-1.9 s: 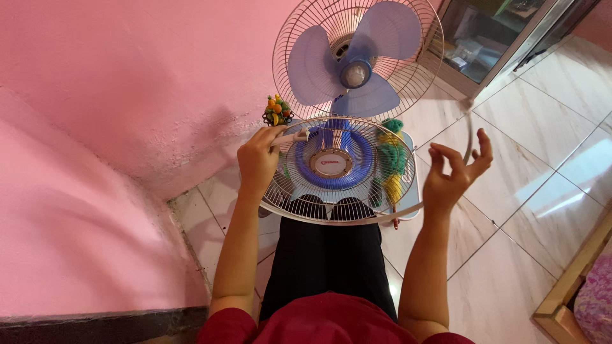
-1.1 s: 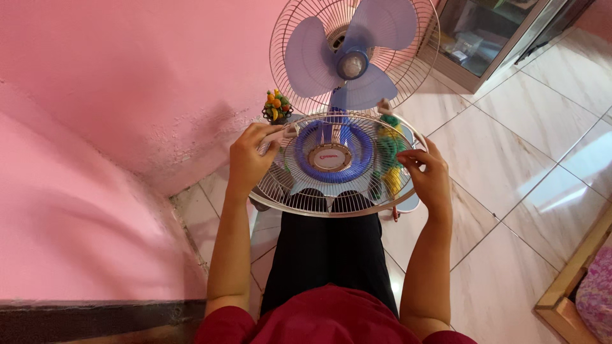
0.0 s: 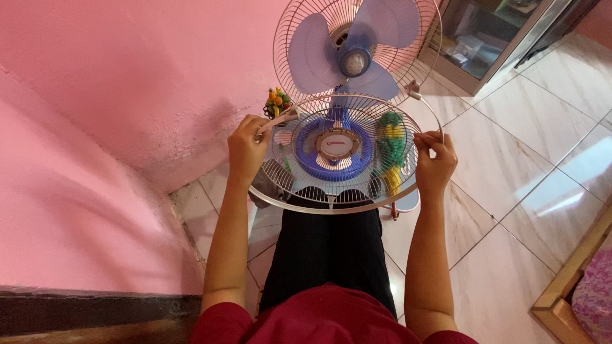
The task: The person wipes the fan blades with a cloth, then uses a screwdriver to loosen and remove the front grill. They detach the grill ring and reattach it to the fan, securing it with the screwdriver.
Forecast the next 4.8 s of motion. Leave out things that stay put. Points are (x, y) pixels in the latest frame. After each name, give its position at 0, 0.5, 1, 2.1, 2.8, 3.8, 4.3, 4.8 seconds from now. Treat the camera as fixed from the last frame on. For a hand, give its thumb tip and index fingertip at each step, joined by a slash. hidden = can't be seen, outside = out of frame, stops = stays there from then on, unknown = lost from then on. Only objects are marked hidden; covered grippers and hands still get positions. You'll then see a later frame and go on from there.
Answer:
round wire front fan grill: (339, 151) (342, 139) (335, 140) (331, 142) (331, 136) stops
white plastic grill ring: (345, 155) (342, 152) (338, 160) (336, 173) (344, 138) (338, 85) (343, 39) (410, 108)
left hand: (270, 129)/(269, 123) (281, 129)/(277, 120) (289, 123)/(282, 117) (285, 119)/(281, 119) (318, 110)/(318, 94) (288, 125)/(247, 110) (339, 139)/(336, 130) (280, 104)/(270, 87)
right hand: (415, 138)/(417, 134) (405, 137)/(407, 134) (395, 137)/(396, 139) (395, 139)/(397, 138) (382, 134)/(379, 125) (422, 106)/(419, 103) (396, 112)/(395, 109) (391, 132)/(389, 131)

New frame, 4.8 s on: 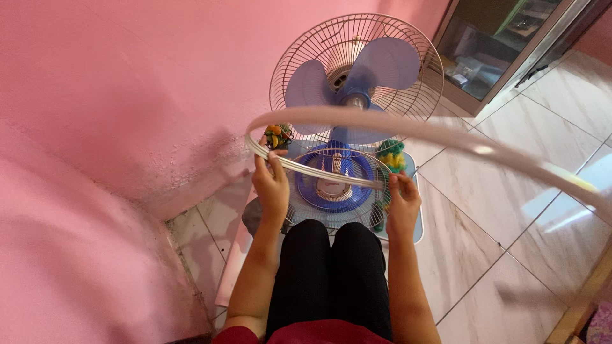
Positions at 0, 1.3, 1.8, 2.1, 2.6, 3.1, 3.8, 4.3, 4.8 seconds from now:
white plastic grill ring: (411, 158) (373, 147) (363, 108) (349, 105) (360, 83) (357, 89) (348, 100) (349, 101) (345, 103)
left hand: (275, 156)/(265, 138) (248, 137)/(240, 116) (245, 119)/(238, 102) (240, 112)/(235, 95) (249, 102)/(239, 87) (251, 96)/(246, 81) (262, 111)/(255, 98) stops
right hand: (393, 178)/(390, 176) (433, 163)/(435, 160) (450, 150)/(454, 145) (441, 135)/(440, 131) (443, 114)/(444, 111) (442, 112)/(441, 111) (419, 123)/(418, 121) stops

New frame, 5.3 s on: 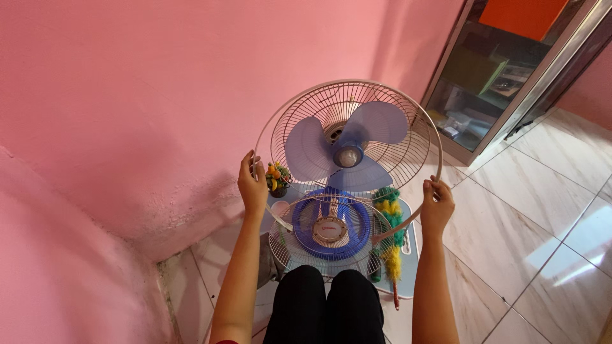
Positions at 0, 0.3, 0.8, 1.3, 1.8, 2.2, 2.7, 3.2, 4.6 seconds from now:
white plastic grill ring: (348, 161) (350, 163) (352, 156) (352, 146) (350, 146) (350, 145) stops
left hand: (260, 162)/(253, 151) (247, 157)/(247, 147) (255, 156)/(252, 144) (264, 163)/(263, 150) (265, 163)/(257, 150) (265, 163)/(255, 149) (263, 164)/(253, 150) (280, 184)/(251, 169) (335, 229)/(340, 228)
right hand: (427, 183)/(426, 182) (441, 179)/(442, 178) (439, 176)/(439, 173) (419, 179)/(420, 177) (424, 179)/(424, 177) (425, 178)/(424, 175) (427, 181)/(426, 178) (401, 200)/(398, 194) (346, 234)/(346, 225)

